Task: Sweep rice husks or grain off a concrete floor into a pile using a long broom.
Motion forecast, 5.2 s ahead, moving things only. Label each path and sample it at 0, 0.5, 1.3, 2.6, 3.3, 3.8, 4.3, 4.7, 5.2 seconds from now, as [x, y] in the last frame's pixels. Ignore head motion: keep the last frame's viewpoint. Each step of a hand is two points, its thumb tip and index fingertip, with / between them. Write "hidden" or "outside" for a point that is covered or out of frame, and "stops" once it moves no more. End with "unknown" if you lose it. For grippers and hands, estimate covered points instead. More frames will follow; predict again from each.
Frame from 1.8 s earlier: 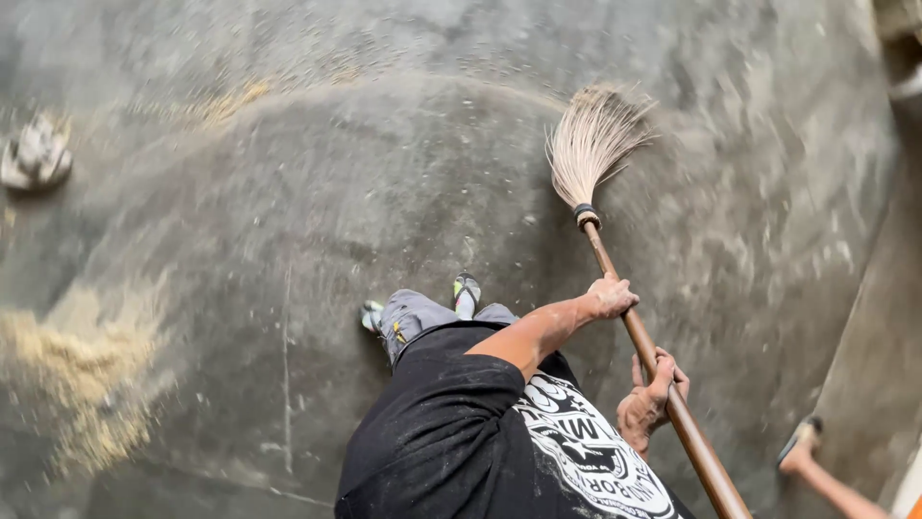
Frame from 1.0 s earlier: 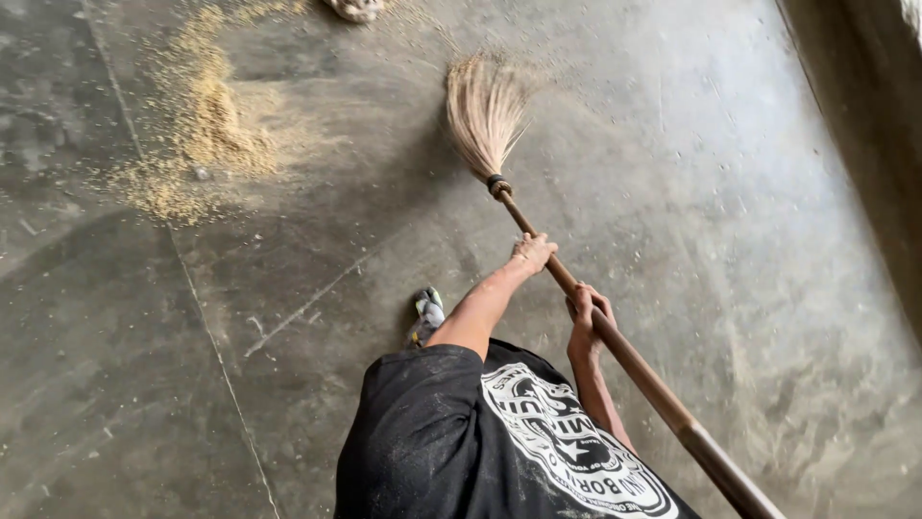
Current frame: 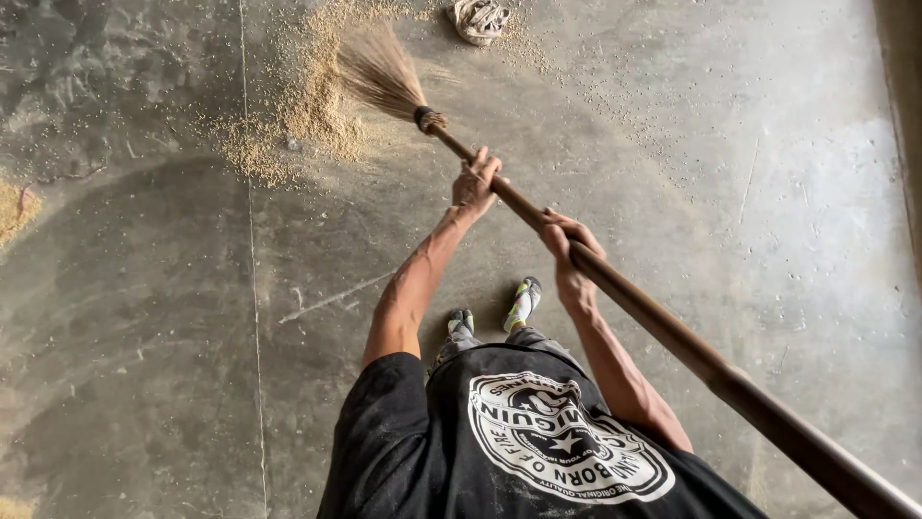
long-handled stick broom: [464, 153] [692, 197] [747, 370] [514, 98] [402, 14] [605, 13] [756, 92] [733, 115] [607, 14]
crumpled beige rag: [480, 20] [480, 20] [480, 20] [480, 20] outside outside stops
left hand: [504, 176]/[496, 171] [702, 251]/[704, 244] [701, 409]/[708, 414] [533, 137]/[530, 133] [441, 51]/[445, 56] [624, 83]/[631, 79] [735, 177]/[741, 178] [707, 197]/[714, 201] [614, 81]/[618, 80]
right hand: [552, 230]/[549, 227] [818, 375]/[810, 370] [774, 482]/[765, 483] [575, 140]/[571, 141] [505, 38]/[500, 36] [688, 87]/[683, 90] [828, 135]/[815, 144] [820, 105]/[804, 119] outside/[712, 10]

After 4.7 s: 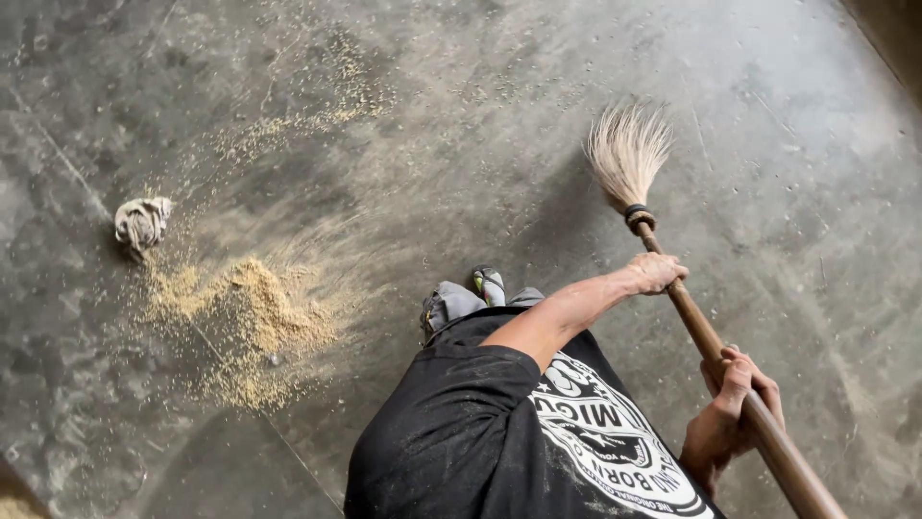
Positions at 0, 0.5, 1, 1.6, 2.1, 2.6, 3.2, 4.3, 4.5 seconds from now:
long-handled stick broom: [654, 248] [474, 203] [276, 234] [115, 323] [179, 215] [445, 113] [484, 110] [126, 184] [71, 206]
crumpled beige rag: [141, 223] [141, 223] [141, 223] [141, 223] [141, 223] [141, 223] [141, 223] outside outside
left hand: [671, 285]/[681, 283] [517, 214]/[520, 209] [331, 225]/[330, 222] [186, 287]/[188, 288] [280, 186]/[271, 187] [520, 162]/[513, 163] [543, 163]/[546, 158] [189, 186]/[191, 187] [145, 202]/[147, 204]
right hand: [747, 362]/[738, 362] [582, 232]/[577, 233] [326, 239]/[326, 236] [162, 303]/[166, 302] [320, 199]/[321, 209] [529, 249]/[526, 249] [567, 128]/[565, 137] [131, 134]/[133, 137] [81, 151]/[86, 153]

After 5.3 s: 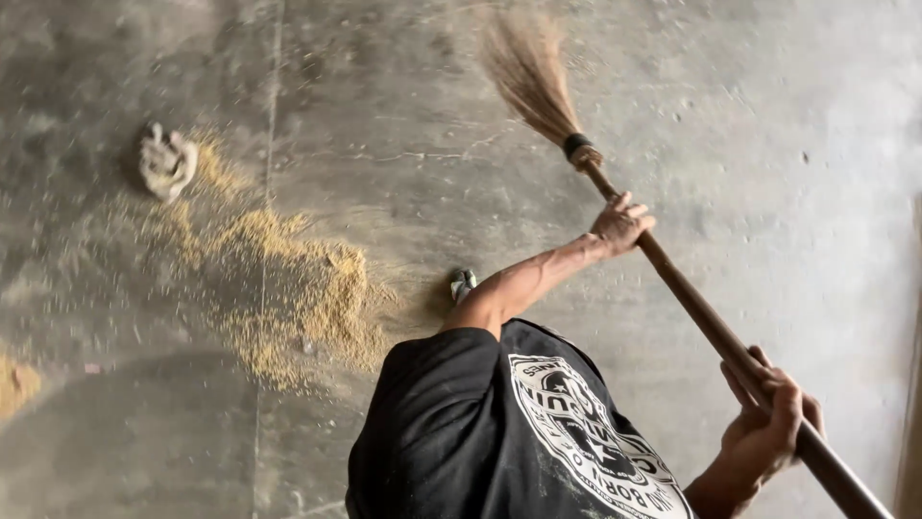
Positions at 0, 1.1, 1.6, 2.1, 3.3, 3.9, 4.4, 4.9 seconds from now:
long-handled stick broom: [608, 192] [622, 270] [513, 182] [360, 244] [584, 447] [394, 500] outside outside
small pile of yellow grain: [320, 291] [320, 291] [320, 291] [320, 291] [320, 291] [246, 441] [152, 491] outside
left hand: [644, 231]/[643, 231] [631, 318]/[633, 316] [531, 206]/[532, 205] [390, 239]/[389, 239] [635, 468]/[640, 460] [464, 488]/[461, 482] [307, 470]/[305, 474] [138, 498]/[141, 497]
right hand: [783, 383]/[767, 390] [706, 387]/[696, 387] [582, 246]/[576, 245] [434, 276]/[431, 268] outside outside outside outside

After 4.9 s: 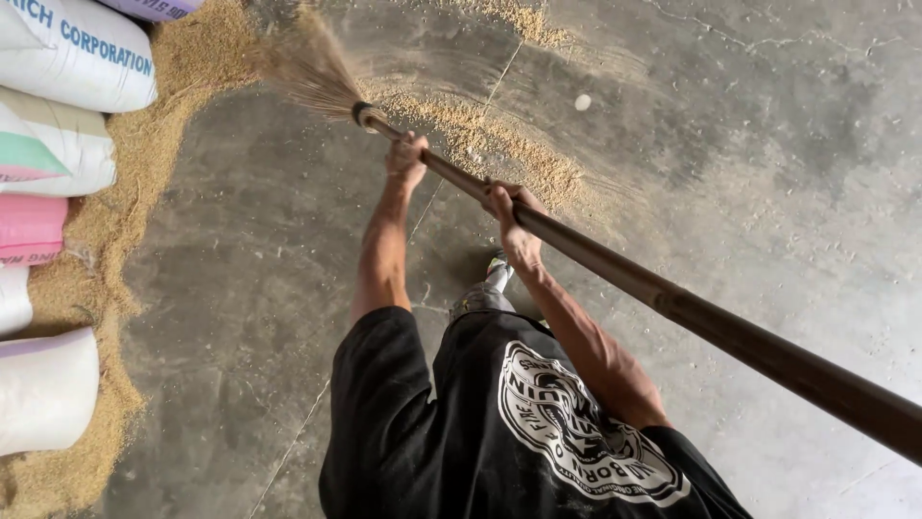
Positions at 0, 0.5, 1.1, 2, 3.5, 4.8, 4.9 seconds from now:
long-handled stick broom: [393, 134] [419, 166] [654, 389] [469, 318] [207, 162] [469, 182] [422, 164]
small pile of yellow grain: [468, 133] [468, 133] [468, 133] [394, 166] [11, 117] stops
left hand: [424, 146]/[423, 149] [466, 179]/[458, 178] [682, 436]/[665, 422] [513, 348]/[513, 346] [315, 155]/[313, 158] [522, 209]/[524, 210] [480, 187]/[479, 189]
right hand: [500, 192]/[493, 191] [593, 297]/[580, 298] outside [534, 478]/[530, 473] [193, 236]/[207, 225] [511, 251]/[510, 252] [466, 217]/[466, 218]

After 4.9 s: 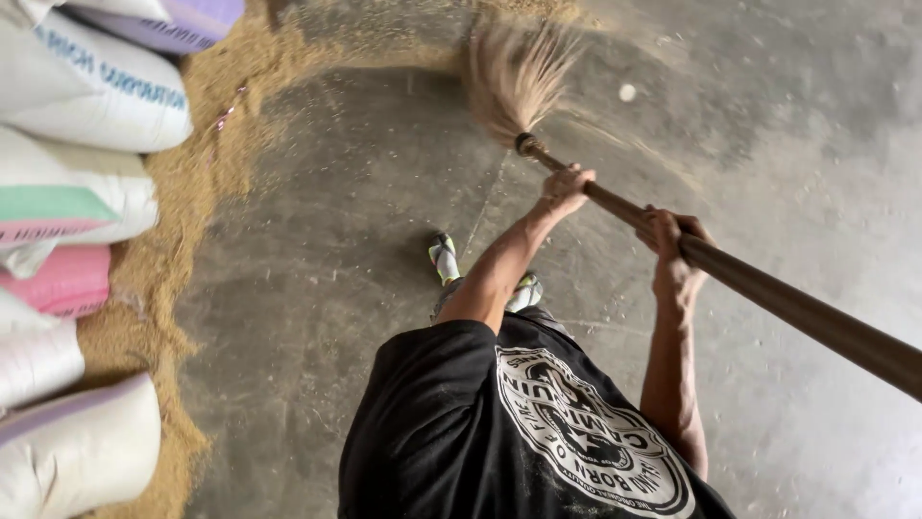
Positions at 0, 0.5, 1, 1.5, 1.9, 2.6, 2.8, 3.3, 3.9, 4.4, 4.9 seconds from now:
long-handled stick broom: [555, 166] [312, 160] [240, 194] [403, 124] [647, 79] [706, 155] [639, 131] [424, 101] [262, 197] [437, 191] [556, 260]
left hand: [592, 182]/[589, 185] [366, 163]/[364, 158] [325, 175]/[308, 174] [472, 129]/[466, 123] [676, 142]/[677, 126] [701, 212]/[709, 208] [657, 182]/[659, 173] [467, 123]/[464, 119] [337, 189]/[324, 180] [501, 205]/[500, 196] [603, 288]/[600, 280]
right hand: [663, 215]/[655, 216] [391, 160]/[391, 164] [399, 166]/[393, 172] [644, 144]/[638, 164] [860, 256]/[840, 265] [830, 253]/[820, 254] [767, 203]/[760, 205] [527, 124]/[523, 124] [392, 205]/[386, 213] [655, 360]/[646, 347] [701, 475]/[676, 465]

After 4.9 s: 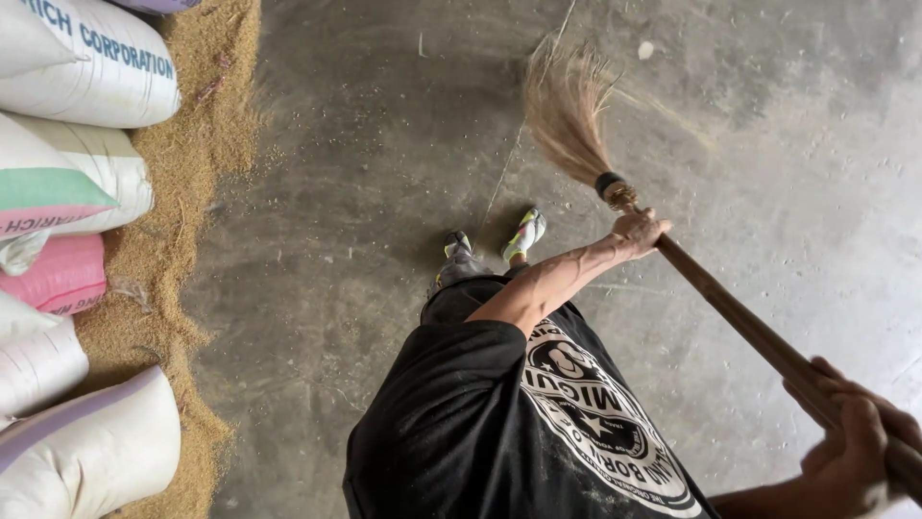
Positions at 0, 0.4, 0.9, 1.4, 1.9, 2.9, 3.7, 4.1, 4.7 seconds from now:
long-handled stick broom: [634, 212] [505, 227] [343, 240] [331, 231] [571, 38] [802, 123] outside outside outside
left hand: [663, 241]/[657, 234] [541, 233]/[536, 232] [377, 231]/[371, 228] [360, 215]/[343, 219] [590, 86]/[570, 78] [758, 194]/[762, 195] outside outside outside
right hand: [863, 405]/[832, 398] [705, 288]/[698, 290] [472, 239]/[469, 241] [485, 233]/[483, 233] [848, 157]/[826, 168] [921, 208]/[901, 210] outside outside outside

